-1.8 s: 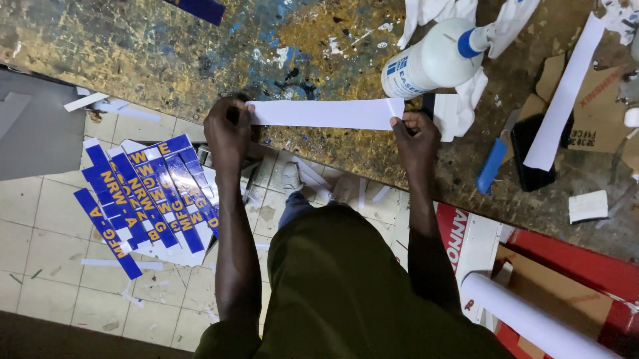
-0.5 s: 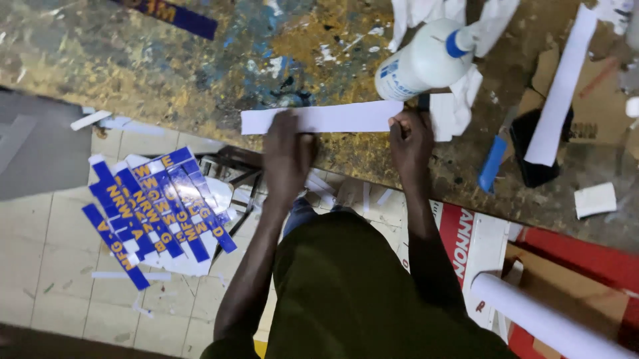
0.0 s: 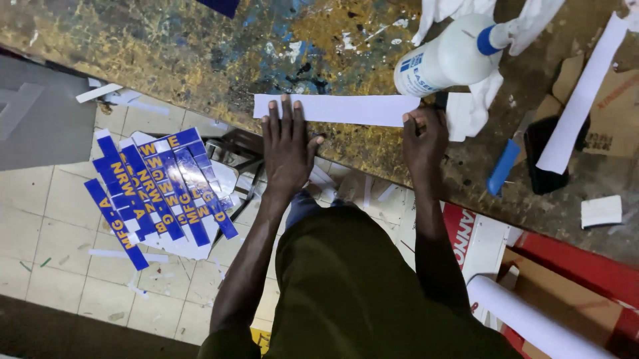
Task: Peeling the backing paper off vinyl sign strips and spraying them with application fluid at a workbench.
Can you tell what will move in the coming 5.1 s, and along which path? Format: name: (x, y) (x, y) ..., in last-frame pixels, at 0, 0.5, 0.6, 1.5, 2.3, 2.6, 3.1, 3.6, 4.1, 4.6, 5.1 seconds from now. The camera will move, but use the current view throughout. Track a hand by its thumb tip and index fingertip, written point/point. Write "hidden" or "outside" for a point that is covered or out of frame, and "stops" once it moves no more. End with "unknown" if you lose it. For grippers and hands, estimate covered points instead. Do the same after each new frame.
white squeegee with black edge: (455, 114) (455, 114) (455, 114) (463, 115) (348, 109) (436, 136) (424, 134) (387, 125) (423, 133) (309, 103) (321, 105)
left hand: (326, 137)/(300, 103) (295, 130)/(262, 101) (293, 128)/(256, 101) (358, 138)/(355, 107) (321, 137)/(313, 103) (322, 136)/(315, 100) (321, 138)/(313, 103) (325, 140)/(313, 103) (299, 129)/(295, 101) (276, 128)/(276, 109) (277, 127)/(267, 108)
right hand: (413, 115)/(411, 115) (410, 113)/(410, 115) (411, 114)/(411, 112) (449, 124)/(480, 102) (335, 118)/(361, 95) (425, 131)/(459, 113) (413, 129)/(440, 111) (382, 125)/(407, 103) (414, 126)/(444, 106) (301, 111)/(329, 84) (305, 103)/(337, 83)

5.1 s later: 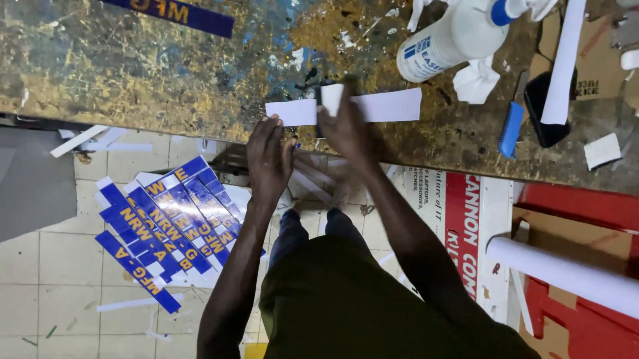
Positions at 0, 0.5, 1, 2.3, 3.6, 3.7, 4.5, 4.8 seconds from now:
white squeegee with black edge: (332, 108) (352, 105) (289, 97) (312, 121) (444, 126) (443, 128) (276, 115) (383, 125)
left hand: (293, 138)/(281, 121) (287, 137)/(276, 124) (276, 140)/(270, 120) (291, 137)/(290, 105) (307, 150)/(293, 112) (306, 147)/(292, 110) (279, 147)/(270, 123) (279, 145)/(268, 120)
right hand: (316, 109)/(342, 83) (338, 104)/(363, 79) (280, 94)/(305, 59) (300, 120)/(313, 89) (429, 123)/(447, 106) (431, 121)/(447, 106) (269, 120)/(277, 95) (369, 114)/(386, 98)

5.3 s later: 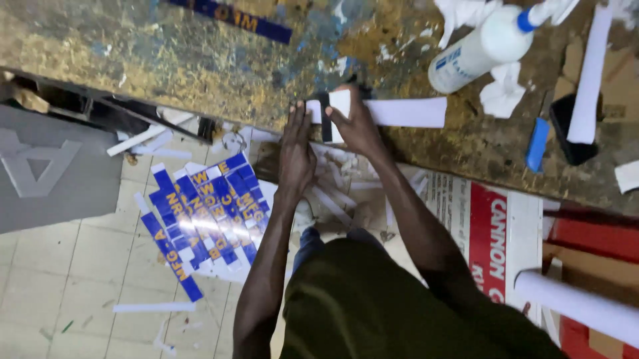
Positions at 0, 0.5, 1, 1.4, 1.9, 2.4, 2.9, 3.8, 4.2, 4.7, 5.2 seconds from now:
white-backed blue NRW - F sign strip: (376, 112) (376, 112) (376, 112) (376, 116) (376, 117) (375, 112) (352, 89) (284, 147) (275, 171) (286, 167) (267, 244)
white squeegee with black edge: (336, 115) (418, 127) (484, 145) stops
left hand: (307, 143)/(313, 110) (349, 149)/(336, 113) (366, 124)/(357, 107) (384, 125)/(381, 101) (380, 127)/(375, 105) (388, 122)/(391, 104) (395, 126)/(376, 111) (206, 146)/(220, 143) (204, 165)/(220, 173) (240, 199)/(255, 177) (282, 233)/(274, 216)
right hand: (324, 110)/(334, 93) (409, 119)/(426, 105) (499, 120)/(532, 105) (413, 125)/(415, 99) (414, 126)/(409, 102) (411, 126)/(406, 113) (403, 125)/(393, 121) (338, 151)/(336, 147) (342, 169)/(335, 161) (340, 178)/(337, 176) (332, 215)/(317, 199)

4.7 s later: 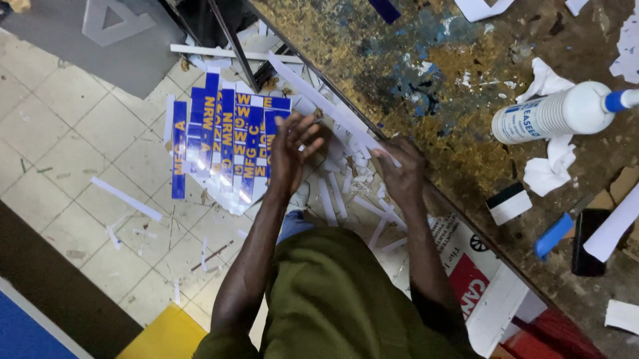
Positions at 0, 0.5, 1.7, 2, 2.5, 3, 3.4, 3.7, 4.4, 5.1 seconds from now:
white-backed blue NRW - F sign strip: (333, 112) (274, 172) (243, 128) stops
blue MFG - F sign strip: (381, 8) (381, 8) (381, 8) (381, 8) outside outside (358, 26) (387, 82) (424, 173) (347, 134)
left hand: (277, 117)/(298, 112) (293, 171)/(293, 155) (345, 177)/(342, 146) (349, 130)/(338, 101) (349, 15)/outside (353, 15)/(336, 3) (394, 47)/(391, 42) (375, 76)/(376, 71) (350, 154)/(357, 150) (327, 138)/(316, 121)
right hand: (372, 150)/(370, 147) (345, 181)/(337, 164) (341, 149)/(318, 153) (404, 129)/(359, 126) (375, 21)/(395, 0) (373, 32)/(378, 24) (411, 81)/(409, 79) (445, 114)/(440, 112) (486, 177)/(480, 179) (415, 149)/(411, 154)

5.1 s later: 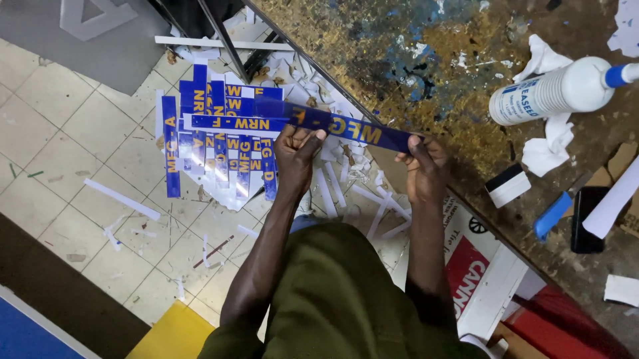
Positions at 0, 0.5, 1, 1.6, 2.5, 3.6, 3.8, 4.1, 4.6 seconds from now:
blue MFG - F sign strip: (345, 127) (320, 119) (317, 137) (317, 111) (329, 107) (427, 125) (441, 118) stops
white spray bottle with blue trigger: (554, 93) (554, 93) (554, 93) (554, 93) (554, 93) (554, 93) (554, 93) (557, 92) (583, 165)
left hand: (325, 132)/(313, 115) (335, 136)/(326, 113) (318, 145)/(317, 105) (321, 117)/(324, 85) (340, 94)/(348, 90) (385, 123)/(365, 104) (417, 130)/(412, 105) (485, 130)/(491, 88) (537, 192)/(579, 137)
right hand: (413, 138)/(410, 143) (386, 143)/(387, 137) (390, 154)/(388, 154) (362, 190)/(354, 176) (337, 177)/(350, 146) (490, 145)/(483, 136) (489, 144)/(513, 130) (541, 110)/(595, 98) (626, 148)/outside

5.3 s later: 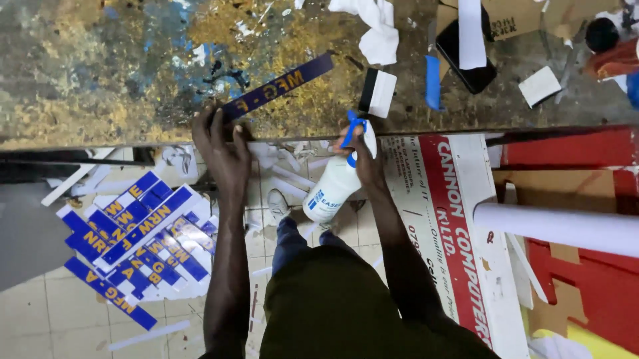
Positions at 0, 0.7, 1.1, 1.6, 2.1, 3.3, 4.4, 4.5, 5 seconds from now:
white spray bottle with blue trigger: (337, 179) (286, 214) (321, 190) (368, 174) (366, 165) (318, 179) (368, 168) (372, 168) (366, 165)
left hand: (238, 125)/(221, 109) (213, 148)/(187, 124) (281, 118)/(254, 92) (346, 89)/(325, 60) (331, 90)/(307, 64) (247, 124)/(216, 104) (343, 97)/(327, 66) (350, 95)/(337, 62) (323, 99)/(307, 70)
right hand: (355, 130)/(347, 128) (262, 151)/(258, 164) (336, 119)/(324, 120) (381, 101)/(355, 117) (374, 101)/(354, 109) (297, 128)/(291, 138) (362, 117)/(351, 125) (371, 115)/(357, 124) (362, 114)/(353, 125)

